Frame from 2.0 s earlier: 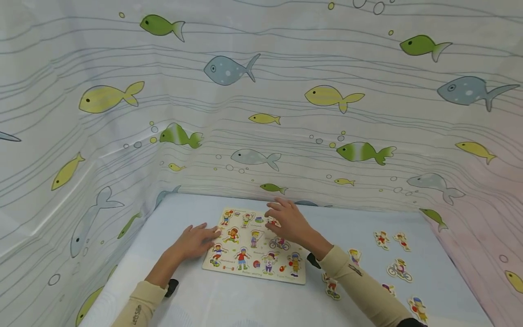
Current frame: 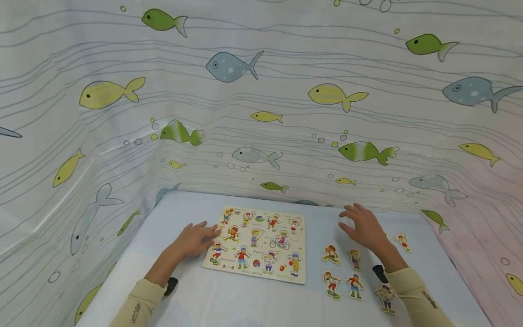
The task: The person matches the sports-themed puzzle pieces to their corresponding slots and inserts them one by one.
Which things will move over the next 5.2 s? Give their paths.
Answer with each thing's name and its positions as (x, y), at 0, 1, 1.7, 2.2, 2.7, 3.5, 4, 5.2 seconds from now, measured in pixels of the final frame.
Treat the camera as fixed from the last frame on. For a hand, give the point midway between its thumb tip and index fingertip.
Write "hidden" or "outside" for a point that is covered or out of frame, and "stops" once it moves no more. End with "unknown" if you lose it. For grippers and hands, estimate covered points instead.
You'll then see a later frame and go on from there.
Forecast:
red-shirted soccer player puzzle piece: (383, 241) (383, 241) (383, 241) (381, 239) (381, 238) (377, 232) (371, 228) (336, 228)
right hand: (336, 223) (369, 229) (380, 241) (381, 241) (380, 241) (374, 231) (369, 225) (333, 225)

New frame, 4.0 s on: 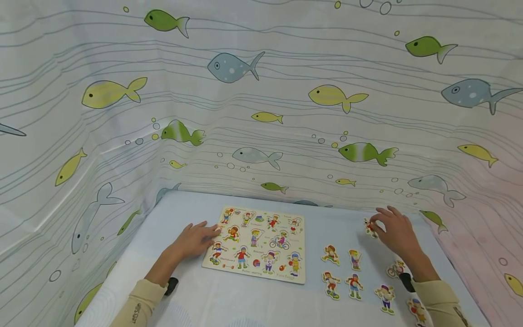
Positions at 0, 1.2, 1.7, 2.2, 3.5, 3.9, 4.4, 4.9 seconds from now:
red-shirted soccer player puzzle piece: (370, 228) (336, 227) (321, 227) (308, 225) (280, 222) (275, 222) stops
right hand: (369, 226) (332, 225) (317, 225) (303, 224) (275, 220) (270, 220) stops

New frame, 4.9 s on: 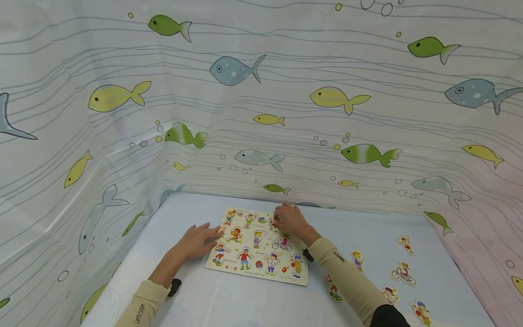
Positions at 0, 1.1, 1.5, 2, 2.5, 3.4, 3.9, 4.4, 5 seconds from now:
right hand: (270, 223) (279, 217) (280, 218) (283, 222) (301, 225) (335, 227) (355, 225) (371, 226) (384, 231)

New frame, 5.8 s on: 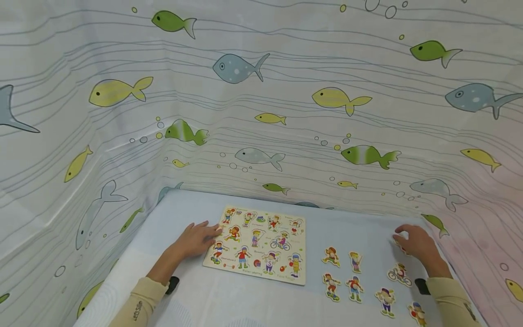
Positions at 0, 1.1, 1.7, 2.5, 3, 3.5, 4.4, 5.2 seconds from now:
small athlete in red shorts puzzle piece: (403, 245) (403, 244) (402, 244) (399, 244) (392, 241) (386, 234) (373, 225) (350, 227)
right hand: (393, 237) (398, 245) (400, 247) (398, 246) (391, 243) (382, 236) (370, 227) (347, 230)

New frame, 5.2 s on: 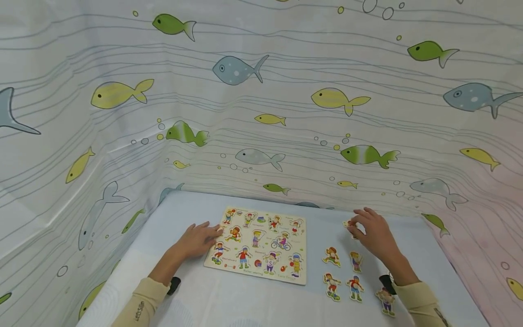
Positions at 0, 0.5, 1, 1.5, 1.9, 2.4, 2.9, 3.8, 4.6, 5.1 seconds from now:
small athlete in red shorts puzzle piece: (350, 226) (339, 225) (327, 224) (314, 225) (305, 223) (298, 224) stops
right hand: (347, 230) (335, 229) (323, 228) (309, 228) (300, 225) (291, 224) (289, 226) (289, 228) (293, 227) (301, 234)

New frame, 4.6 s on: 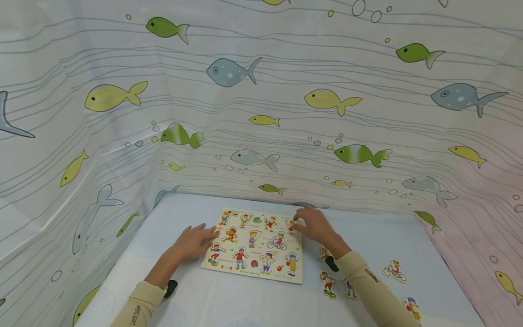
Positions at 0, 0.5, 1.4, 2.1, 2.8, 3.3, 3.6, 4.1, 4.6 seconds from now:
orange and yellow runner puzzle piece: (324, 254) (324, 254) (324, 254) (324, 254) (327, 255) (327, 253) (326, 251) (321, 248) (308, 245)
right hand: (288, 226) (297, 233) (310, 248) (321, 255) (323, 257) (324, 256) (323, 254) (317, 251) (305, 247)

